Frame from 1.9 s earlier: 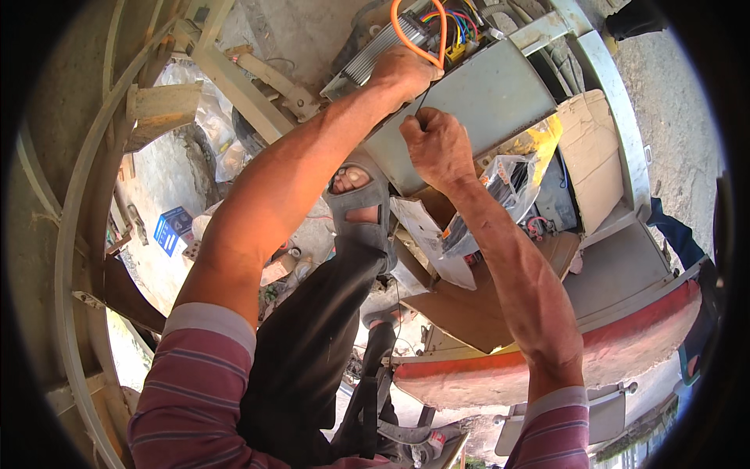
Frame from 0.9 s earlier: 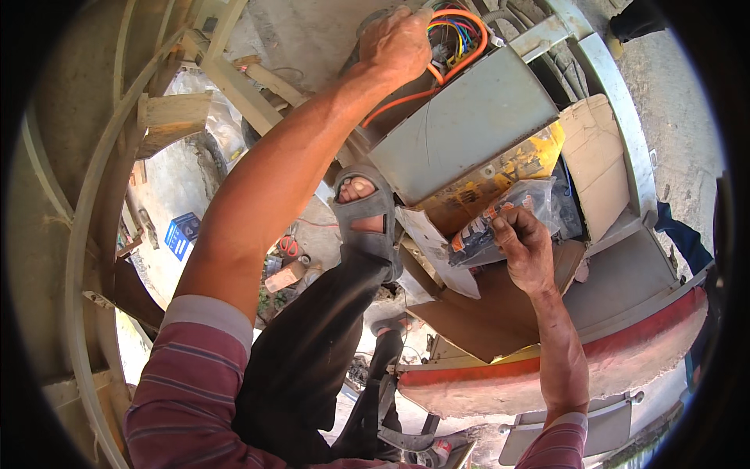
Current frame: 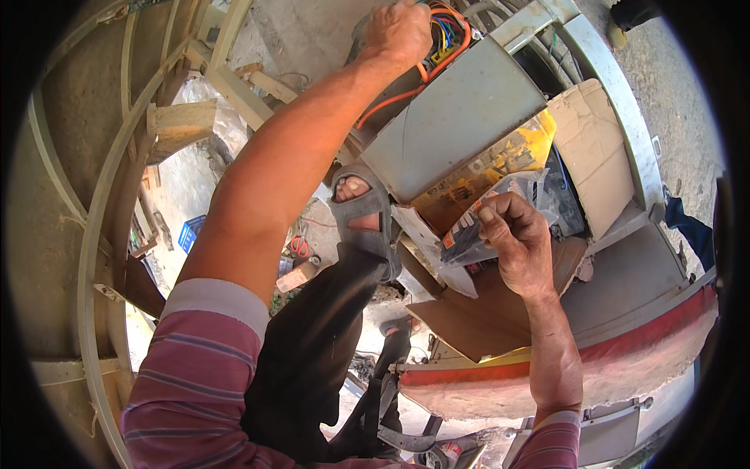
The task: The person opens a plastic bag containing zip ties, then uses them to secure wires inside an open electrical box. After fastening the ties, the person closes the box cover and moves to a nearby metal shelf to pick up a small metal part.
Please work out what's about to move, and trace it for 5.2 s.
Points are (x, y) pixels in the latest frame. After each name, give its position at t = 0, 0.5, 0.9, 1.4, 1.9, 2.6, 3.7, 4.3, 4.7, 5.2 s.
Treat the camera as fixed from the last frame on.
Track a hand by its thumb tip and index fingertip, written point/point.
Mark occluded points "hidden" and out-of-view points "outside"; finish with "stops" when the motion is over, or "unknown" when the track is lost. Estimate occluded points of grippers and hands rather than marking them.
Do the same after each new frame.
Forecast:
orange looped cable: (427, 79) (425, 80) (425, 80) (425, 80) (439, 71) (440, 69) (429, 78) (423, 80) (418, 73) (418, 73)
left hand: (413, 18)/(414, 21) (406, 37)/(422, 18) (409, 39)/(421, 18) (404, 46)/(413, 34) (460, 40)/(473, 31) (449, 44)/(477, 31) (413, 85)/(419, 76) (400, 97)/(405, 89) (401, 92)/(398, 83) (375, 91)/(374, 93)
right hand: (484, 211)/(484, 227) (490, 210)/(488, 225) (488, 211)/(489, 226) (495, 210)/(496, 222) (493, 214)/(493, 223) (492, 218)/(494, 222) (495, 222)/(497, 220) (501, 212)/(509, 207) stops

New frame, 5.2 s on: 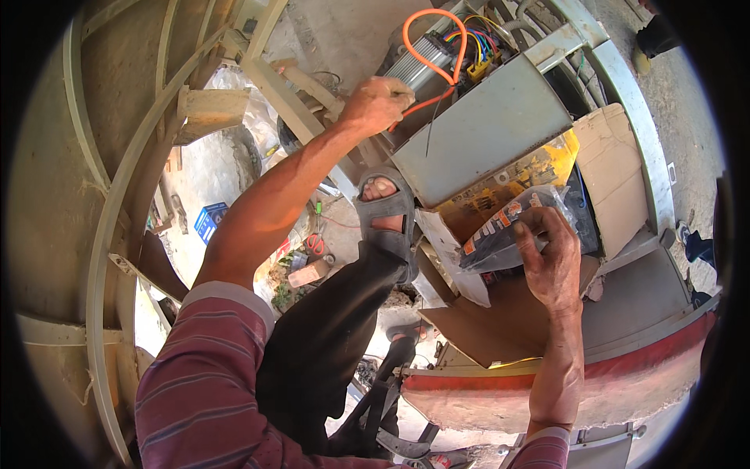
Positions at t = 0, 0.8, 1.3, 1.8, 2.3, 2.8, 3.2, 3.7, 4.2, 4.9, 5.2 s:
clear plastic bag of zip ties: (510, 230) (508, 232) (510, 233) (509, 233) (508, 233) (510, 234) (526, 228) (513, 231) (517, 226) stops
left hand: (410, 97)/(408, 98) (363, 115)/(362, 121) (383, 127)/(390, 130) (385, 137)/(390, 133) (385, 138)/(382, 140) (376, 129)/(377, 132) (386, 138)/(387, 129) (506, 226)/(503, 205) (502, 218)/(495, 208) (515, 217)/(510, 209) (515, 216)/(511, 207)
right hand: (522, 225)/(527, 221) (524, 226)/(529, 220) (525, 222)/(526, 215) (526, 220)/(529, 217) (522, 225)/(526, 221) (532, 222)/(536, 216) (588, 206)/(590, 202) (550, 214)/(561, 211) (553, 222)/(562, 212) (560, 212)/(568, 209) (548, 213)/(560, 209)

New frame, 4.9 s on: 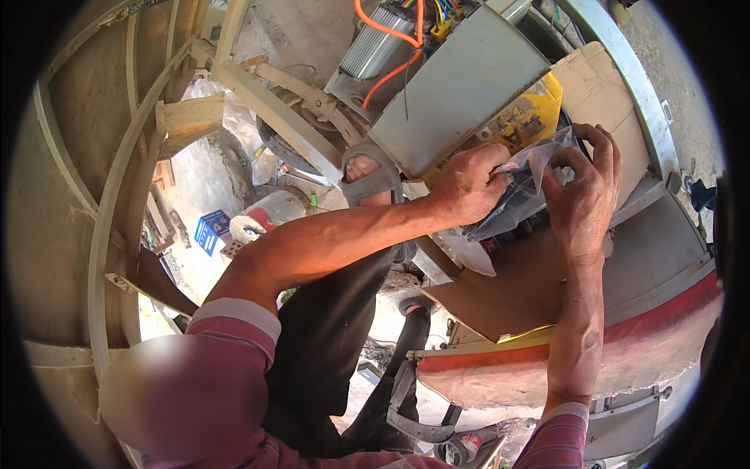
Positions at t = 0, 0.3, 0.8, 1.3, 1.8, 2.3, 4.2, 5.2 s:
clear plastic bag of zip ties: (518, 188) (515, 187) (520, 188) (523, 189) (526, 183) (523, 179) (506, 170) (506, 170)
black zip tie: hidden hidden hidden hidden hidden hidden (419, 125) (391, 110)
left hand: (507, 176)/(500, 168) (506, 175)/(500, 165) (507, 171)/(505, 163) (514, 174)/(509, 166) (519, 172)/(515, 161) (505, 167)/(506, 159) (436, 137)/(454, 143) (339, 101)/(345, 104)
right hand: (553, 164)/(562, 159) (540, 166)/(553, 159) (563, 165)/(564, 158) (550, 171)/(553, 153) (542, 163)/(547, 158) (555, 163)/(555, 158) (471, 177)/(469, 162) (400, 128)/(409, 133)

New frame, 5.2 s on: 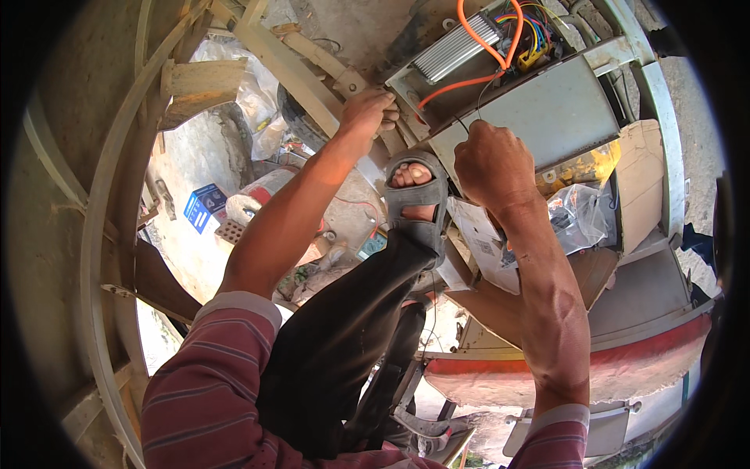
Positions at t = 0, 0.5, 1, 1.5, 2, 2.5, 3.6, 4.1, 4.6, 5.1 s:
black zip tie: (463, 125) (453, 124) (465, 130) (466, 127) (455, 117) (438, 108) (428, 108) (434, 110) stops
left hand: (389, 93)/(391, 97) (405, 98)/(405, 99) (429, 108)/(418, 111) (437, 104)/(434, 113) (437, 101)/(434, 106) (432, 104)/(437, 108) (430, 105)/(433, 108) (432, 102)/(432, 108) (433, 106)/(436, 107) (432, 102)/(437, 90)
right hand: (472, 148)/(475, 153) (462, 149)/(456, 146) (474, 151)/(474, 149) (472, 147)/(476, 151) (461, 132)/(463, 132) (442, 109)/(429, 114) (424, 114)/(416, 116) (445, 114)/(446, 108) (434, 112)/(448, 99) (446, 110)/(441, 101)

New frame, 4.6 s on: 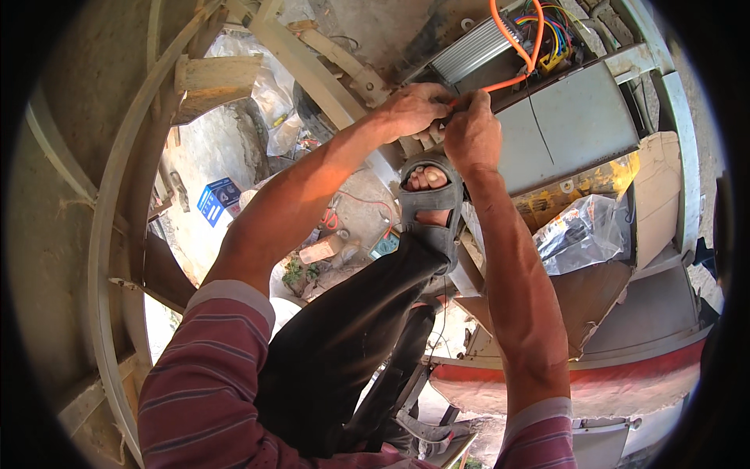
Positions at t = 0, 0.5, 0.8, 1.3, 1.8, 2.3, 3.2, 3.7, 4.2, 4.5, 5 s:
black zip tie: (451, 110) (451, 109) (451, 106) (434, 105) (425, 102) (431, 106) (423, 107) (425, 107) (426, 106) (427, 104) hidden
left hand: (450, 108)/(454, 109) (449, 104)/(455, 92) (440, 102)/(441, 94) (430, 108)/(434, 102) (408, 89)/(406, 93) (423, 97)/(424, 103) (397, 96)/(402, 92) (408, 90)/(410, 90) stops
right hand: (452, 115)/(466, 101) (464, 113)/(459, 103) (459, 113)/(451, 101) (442, 104)/(441, 95) (443, 105)/(444, 103) (437, 108)/(443, 107) (448, 104)/(452, 100) (450, 103)/(453, 98) (446, 106)/(450, 103) (449, 110)/(449, 106) (490, 91)/(485, 90)

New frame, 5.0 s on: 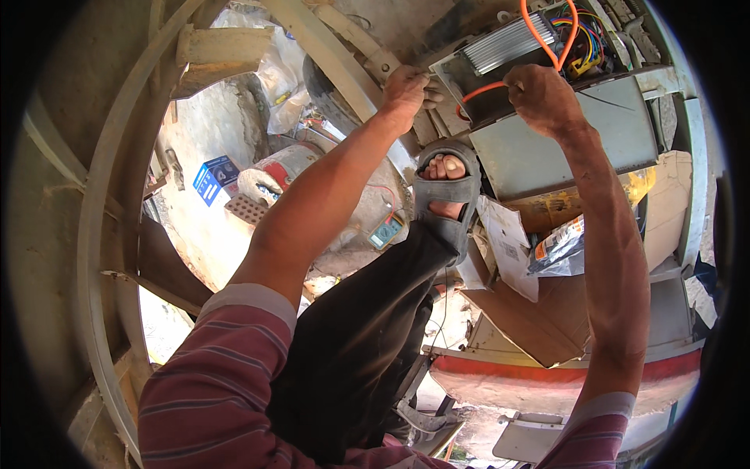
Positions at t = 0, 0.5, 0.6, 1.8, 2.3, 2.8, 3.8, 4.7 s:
black zip tie: hidden hidden hidden hidden (457, 104) (458, 103) (451, 99) (417, 105)
left hand: (426, 74)/(429, 74) (424, 72)/(426, 73) (426, 73)/(427, 73) (425, 75)/(427, 75) (432, 98)/(433, 99) (441, 99)/(440, 91) (453, 95)/(452, 94) (421, 91)/(424, 95)
right hand: (516, 86)/(510, 84) (542, 95)/(538, 88) (540, 97)/(541, 90) (508, 101)/(502, 96) (481, 97)/(472, 95) (479, 97)/(474, 96) (465, 97)/(467, 97) (431, 94)/(421, 95)

